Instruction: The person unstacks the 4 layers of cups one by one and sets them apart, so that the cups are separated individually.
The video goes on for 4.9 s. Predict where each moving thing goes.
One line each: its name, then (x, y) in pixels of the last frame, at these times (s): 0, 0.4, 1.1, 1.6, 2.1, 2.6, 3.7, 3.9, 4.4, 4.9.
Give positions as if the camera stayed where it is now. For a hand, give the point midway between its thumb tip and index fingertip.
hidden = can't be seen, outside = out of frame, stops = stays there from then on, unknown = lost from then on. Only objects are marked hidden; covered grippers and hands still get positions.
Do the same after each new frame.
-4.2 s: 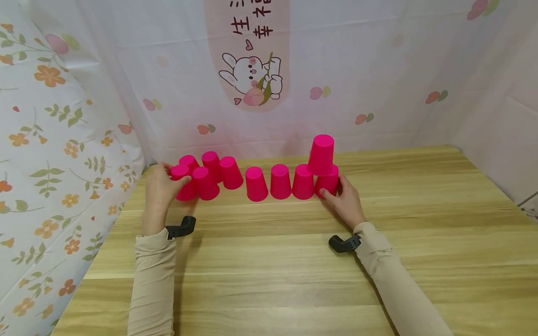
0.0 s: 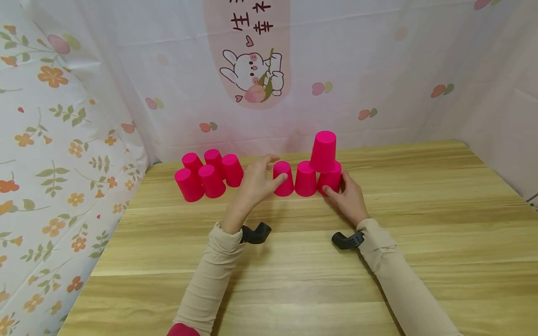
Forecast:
pink plastic cup: (324, 151) (324, 151) (324, 151) (324, 151) (324, 151) (325, 151) (305, 162) (299, 166) (285, 180) (260, 191)
left hand: (286, 167) (299, 162) (318, 153) (325, 149) (329, 145) (329, 147) (310, 159) (303, 163) (290, 177) (267, 190)

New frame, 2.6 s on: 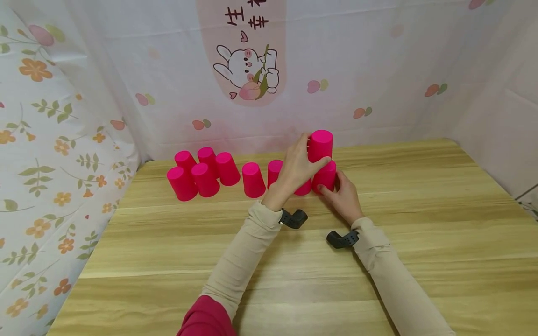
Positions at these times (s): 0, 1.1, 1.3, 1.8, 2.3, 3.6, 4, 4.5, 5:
pink plastic cup: (320, 150) (300, 161) (294, 166) (279, 180) (254, 192) (217, 193) stops
left hand: (325, 146) (306, 158) (299, 163) (285, 176) (262, 189) (220, 190) (219, 193) (220, 206) (226, 211)

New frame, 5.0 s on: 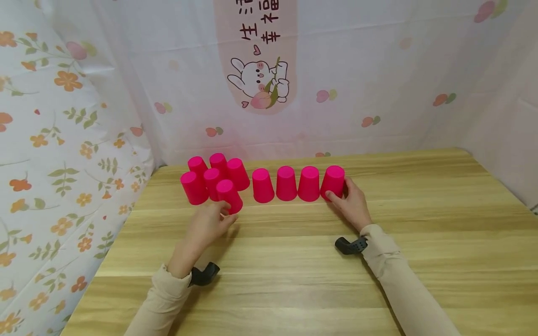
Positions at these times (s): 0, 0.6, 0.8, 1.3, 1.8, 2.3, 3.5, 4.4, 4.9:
pink plastic cup: (262, 186) (262, 186) (262, 186) (262, 186) (262, 186) (262, 186) (269, 180) (269, 177) (255, 181)
left hand: (236, 215) (258, 214) (262, 216) (266, 221) (268, 216) (264, 198) (264, 177) (262, 174) (247, 179)

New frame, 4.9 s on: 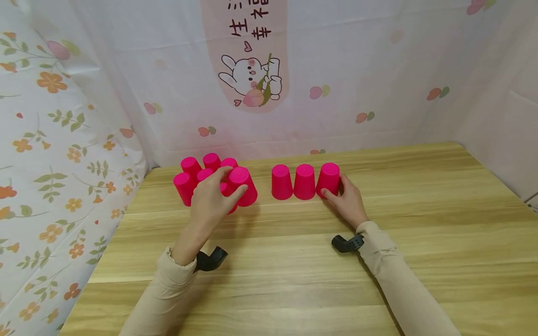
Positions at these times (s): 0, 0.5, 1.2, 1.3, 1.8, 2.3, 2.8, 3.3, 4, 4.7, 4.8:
pink plastic cup: (243, 187) (222, 191) (204, 198) (202, 199) (193, 202) (190, 205) (191, 205) (196, 204) (195, 201) (193, 197) (193, 197)
left hand: (241, 179) (221, 184) (202, 190) (200, 192) (189, 194) (185, 196) (187, 197) (193, 197) (191, 190) (217, 195) (220, 194)

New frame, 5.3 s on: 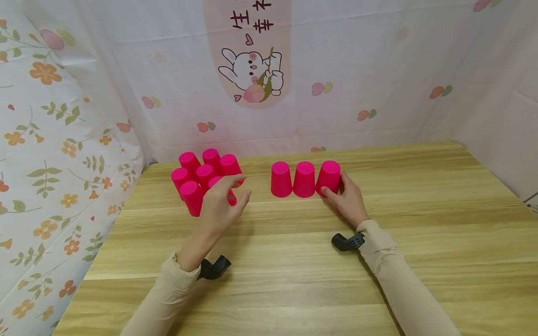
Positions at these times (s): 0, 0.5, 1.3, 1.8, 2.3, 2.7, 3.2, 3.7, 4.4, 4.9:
pink plastic cup: (281, 179) (281, 179) (281, 179) (282, 179) (277, 178) (274, 179) (267, 177) (263, 179) (258, 180) (255, 181)
left hand: (250, 186) (278, 173) (285, 167) (285, 170) (280, 168) (277, 169) (270, 167) (265, 169) (261, 170) (257, 170)

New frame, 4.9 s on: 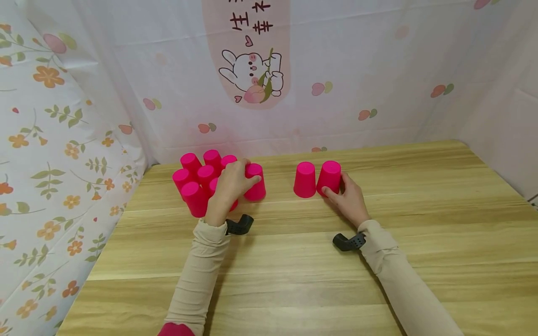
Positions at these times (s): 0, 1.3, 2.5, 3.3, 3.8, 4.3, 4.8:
pink plastic cup: (255, 182) (246, 179) (237, 185) (234, 179) stops
left hand: (257, 171) (250, 168) (243, 176) (249, 169) (279, 170) (282, 177) (285, 178)

